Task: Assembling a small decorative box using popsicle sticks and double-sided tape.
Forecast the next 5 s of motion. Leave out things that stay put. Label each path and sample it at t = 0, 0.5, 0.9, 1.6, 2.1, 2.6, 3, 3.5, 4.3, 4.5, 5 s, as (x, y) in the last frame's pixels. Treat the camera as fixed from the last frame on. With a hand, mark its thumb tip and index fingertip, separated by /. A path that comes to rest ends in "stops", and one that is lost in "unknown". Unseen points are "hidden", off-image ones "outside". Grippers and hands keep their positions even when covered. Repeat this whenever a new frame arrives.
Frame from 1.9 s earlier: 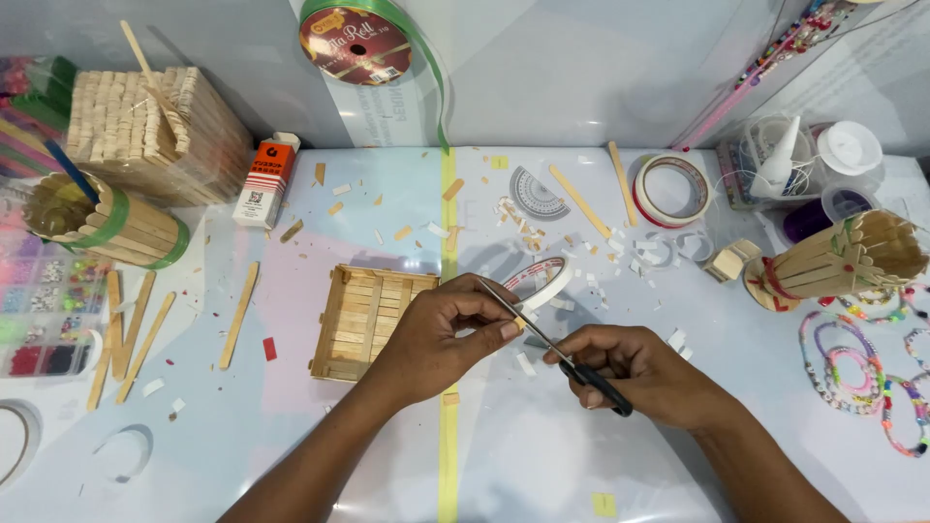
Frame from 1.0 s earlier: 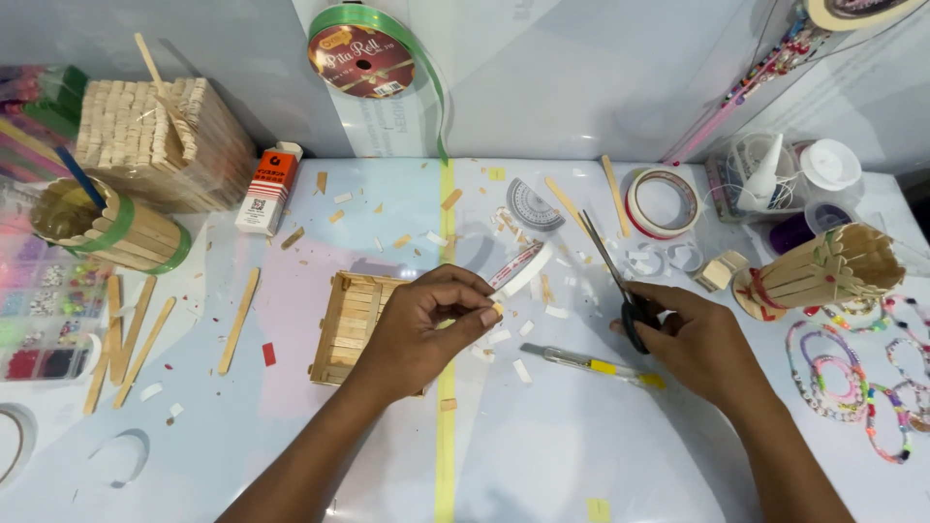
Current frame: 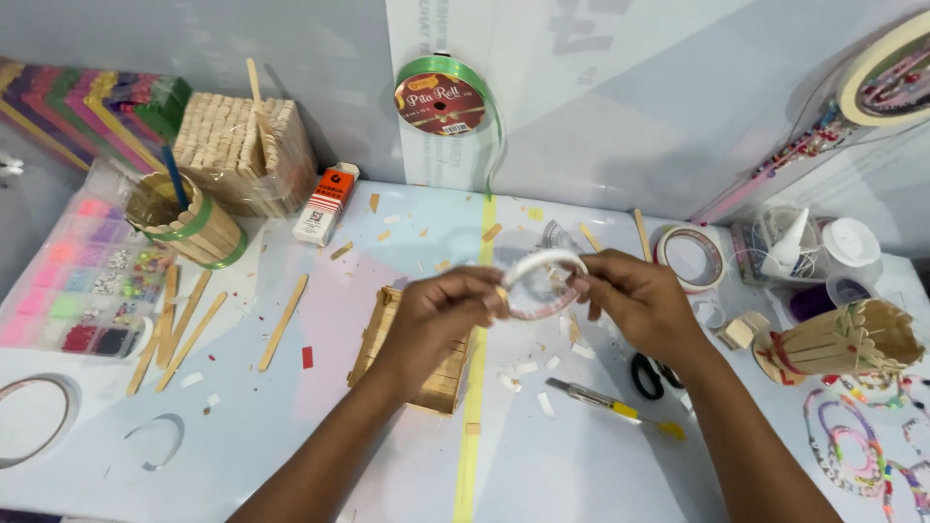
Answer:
white double-sided tape roll: (543, 285) (506, 241) stops
small cut popsicle stick piece: (501, 295) (453, 248) (474, 260) (485, 275) (496, 300) (503, 290) (507, 300) stops
left hand: (495, 301)/(502, 304) (447, 259)/(454, 248) (464, 270)/(452, 238) (479, 282)/(470, 264) (471, 277)/(499, 314) (491, 291)/(496, 313) (495, 299)/(501, 319) (497, 299)/(502, 322) (499, 299)/(503, 322) (498, 300)/(504, 319) (504, 299)/(502, 310)
right hand: (580, 281)/(565, 265) (534, 225)/(529, 219) (495, 249)/(491, 245) (499, 273)/(497, 276) (507, 289)/(504, 285) (507, 294)/(505, 298) (524, 288)/(515, 310) (523, 288)/(515, 308) (524, 281)/(517, 305) stops

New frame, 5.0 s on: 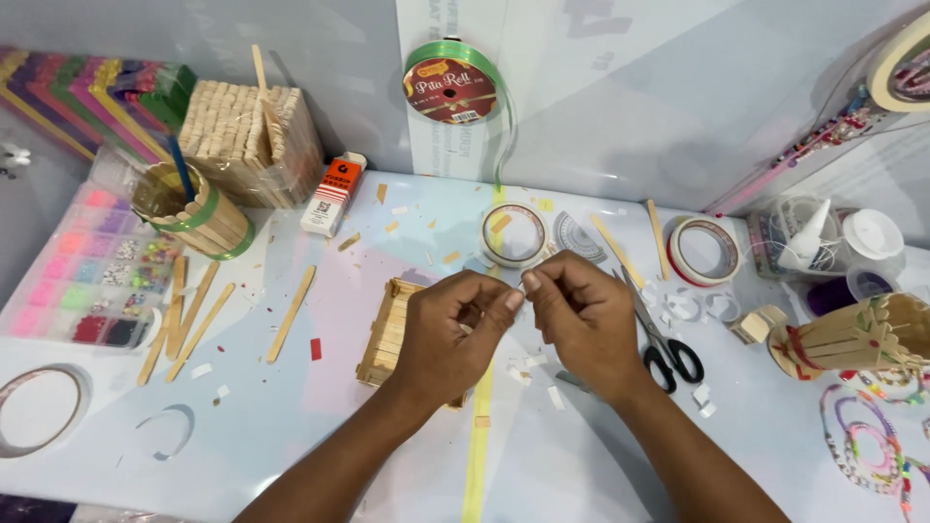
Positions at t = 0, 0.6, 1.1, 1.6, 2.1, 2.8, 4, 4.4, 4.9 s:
small cut popsicle stick piece: (522, 289) (522, 289) (516, 280) (514, 290) (515, 284) (515, 277) (517, 293) (518, 312) (501, 291)
left hand: (516, 293)/(514, 304) (509, 299)/(515, 314) (504, 293)/(507, 305) (501, 296)/(507, 307) (509, 296)/(514, 301) (501, 284)/(509, 307) (500, 291)/(501, 323) (506, 297)/(498, 322) (516, 296)/(518, 282)
right hand: (534, 272)/(529, 298) (544, 264)/(527, 295) (528, 280)/(517, 281) (530, 269)/(521, 291) (535, 268)/(525, 287) (521, 286)/(513, 286) (535, 287)/(520, 271) (543, 312)/(536, 313) (523, 297)/(511, 308)

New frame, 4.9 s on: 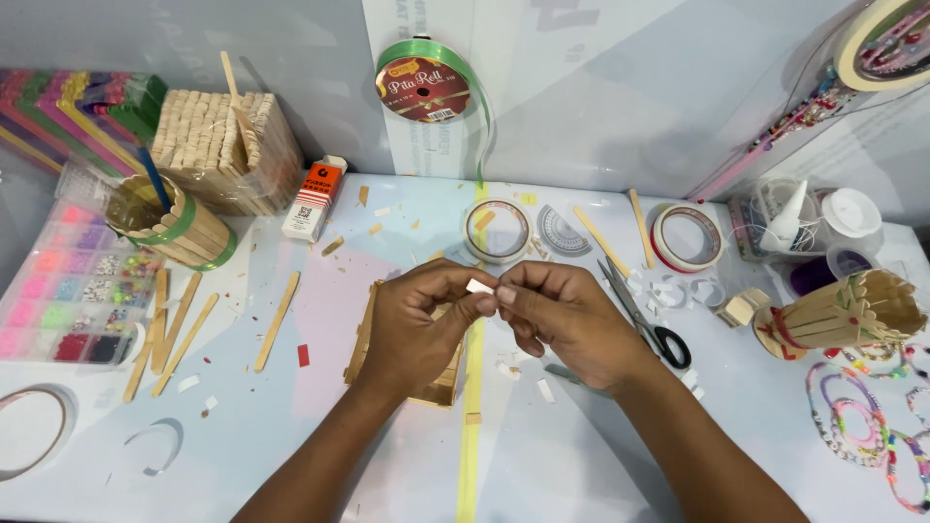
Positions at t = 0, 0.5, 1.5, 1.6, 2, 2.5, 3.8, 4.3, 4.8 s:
small cut popsicle stick piece: (481, 288) (482, 276) (475, 281) (477, 283) (498, 300) (507, 316) (510, 317) (517, 319) (489, 314)
yellow utility knife: (574, 378) (574, 378) (595, 382) (595, 381) (587, 348) (561, 361) (578, 348) (580, 348) (563, 327)
left hand: (495, 292)/(497, 279) (481, 278)/(485, 280) (467, 267)/(474, 290) (465, 267)/(471, 299) (482, 283)/(491, 307) (502, 300)/(509, 313) (510, 324)/(498, 309) (519, 320)/(515, 313) (496, 307)/(494, 311)
right hand: (504, 293)/(494, 305) (500, 291)/(494, 304) (578, 385)/(587, 386) (582, 387)/(583, 384) (563, 313)/(552, 309) (517, 324)/(516, 328) (534, 343)/(526, 319) (535, 331)/(524, 316) (556, 315)/(548, 308)

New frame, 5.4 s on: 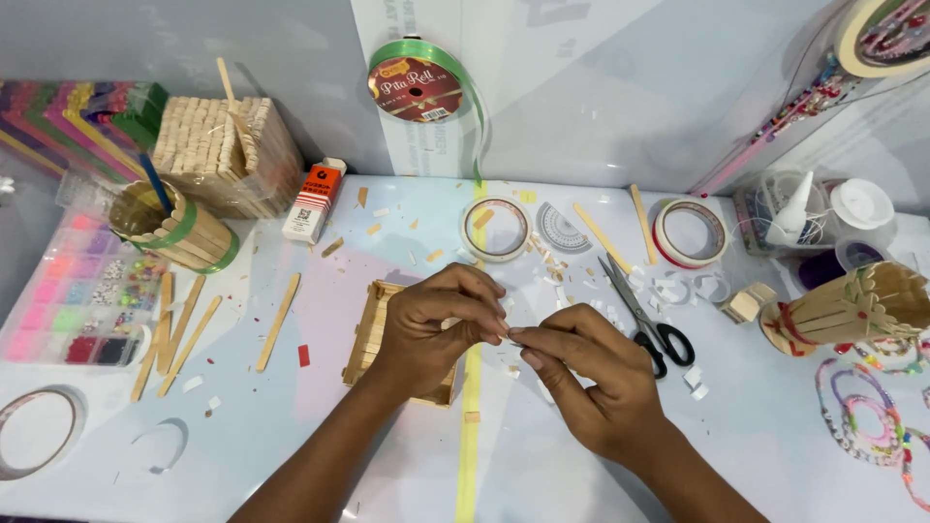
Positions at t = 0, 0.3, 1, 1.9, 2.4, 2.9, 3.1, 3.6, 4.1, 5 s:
small cut popsicle stick piece: (504, 331) (506, 333) (507, 333) (508, 333) (511, 332) (515, 327) (516, 327) (515, 329) (521, 319) (509, 314)
left hand: (504, 329)/(503, 331) (505, 328)/(505, 332) (506, 336)/(502, 328) (512, 339)/(502, 326) (513, 339)/(503, 325) (515, 340)/(505, 324) (515, 342)/(507, 324) (516, 342)/(504, 325) (519, 330)/(516, 308) (505, 321)/(504, 276)
right hand: (532, 354)/(516, 329) (531, 351)/(514, 332) (528, 352)/(512, 328) (527, 347)/(515, 325) (528, 346)/(518, 323) (529, 341)/(517, 320) (530, 341)/(520, 323) (531, 341)/(521, 324) (539, 329)/(531, 314) (536, 337)/(525, 312)

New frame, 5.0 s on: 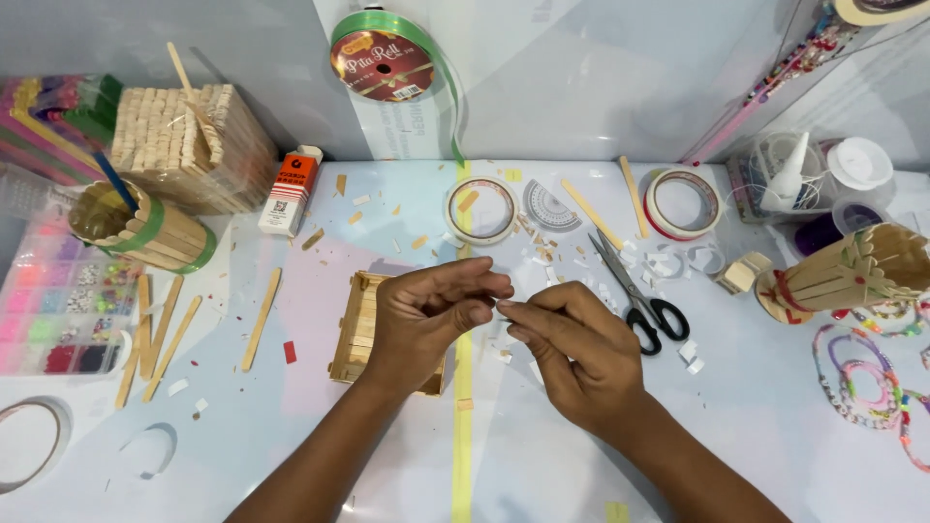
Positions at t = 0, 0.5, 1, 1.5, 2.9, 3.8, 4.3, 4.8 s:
small cut popsicle stick piece: (496, 301) (476, 348) (471, 346) (501, 294) stops
yellow utility knife: (564, 343) (584, 350) (553, 362) (559, 329) (549, 333) (560, 330) (557, 329) (568, 330)
left hand: (489, 310)/(486, 263) (452, 262)/(450, 234) (439, 257)/(444, 235) (504, 306)/(495, 277) (486, 302)/(504, 274) (495, 304)/(500, 273) (499, 306)/(501, 274) (508, 314)/(501, 277)
right hand: (520, 327)/(506, 301) (502, 342)/(505, 326) (481, 349)/(484, 344) (512, 298)/(511, 298) (505, 318)/(508, 290) (524, 319)/(507, 296) (519, 313)/(503, 297) (525, 307)/(512, 298)

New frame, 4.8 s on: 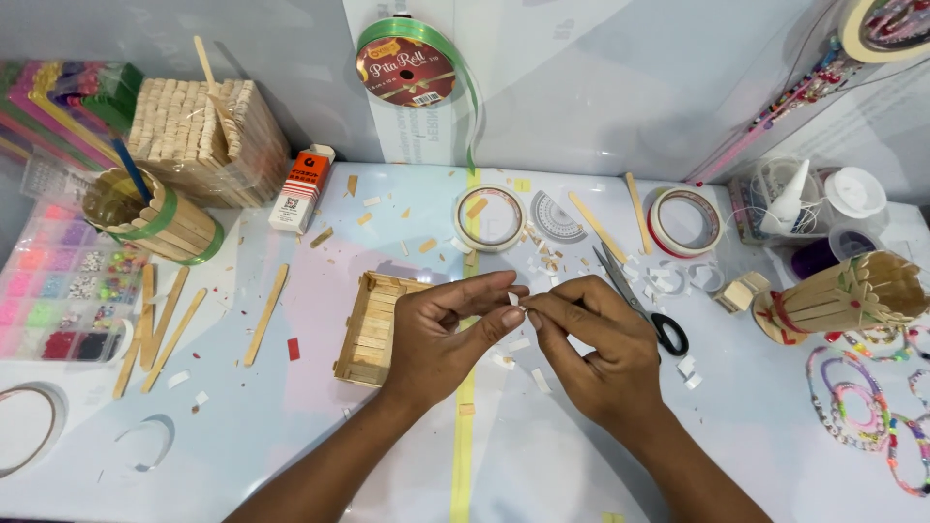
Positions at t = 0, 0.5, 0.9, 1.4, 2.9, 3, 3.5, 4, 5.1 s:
small cut popsicle stick piece: (514, 301) (521, 309) (528, 322) (508, 308) (516, 301) (516, 300) (518, 301) (519, 294) (515, 312)
yellow utility knife: (578, 334) (588, 336) (591, 351) (613, 310) (579, 301) (577, 301) (618, 347) (662, 398) (662, 398)
small white tape backing strip: hidden (528, 306) (542, 299) (557, 278) hidden hidden hidden hidden hidden
left hand: (519, 316)/(512, 280) (522, 328)/(518, 276) (520, 344)/(522, 287) (504, 320)/(513, 260) (502, 301)/(526, 266) (499, 297)/(528, 265) (503, 305)/(500, 286) (498, 297)/(499, 289) (526, 329)/(513, 297)
right hand: (537, 310)/(525, 301) (545, 304)/(529, 295) (561, 305)/(544, 287) (576, 289)/(563, 273) (532, 301)/(531, 296) (531, 302)/(532, 298) (525, 298)/(527, 296) (526, 308)/(524, 318) (532, 316)/(526, 327)

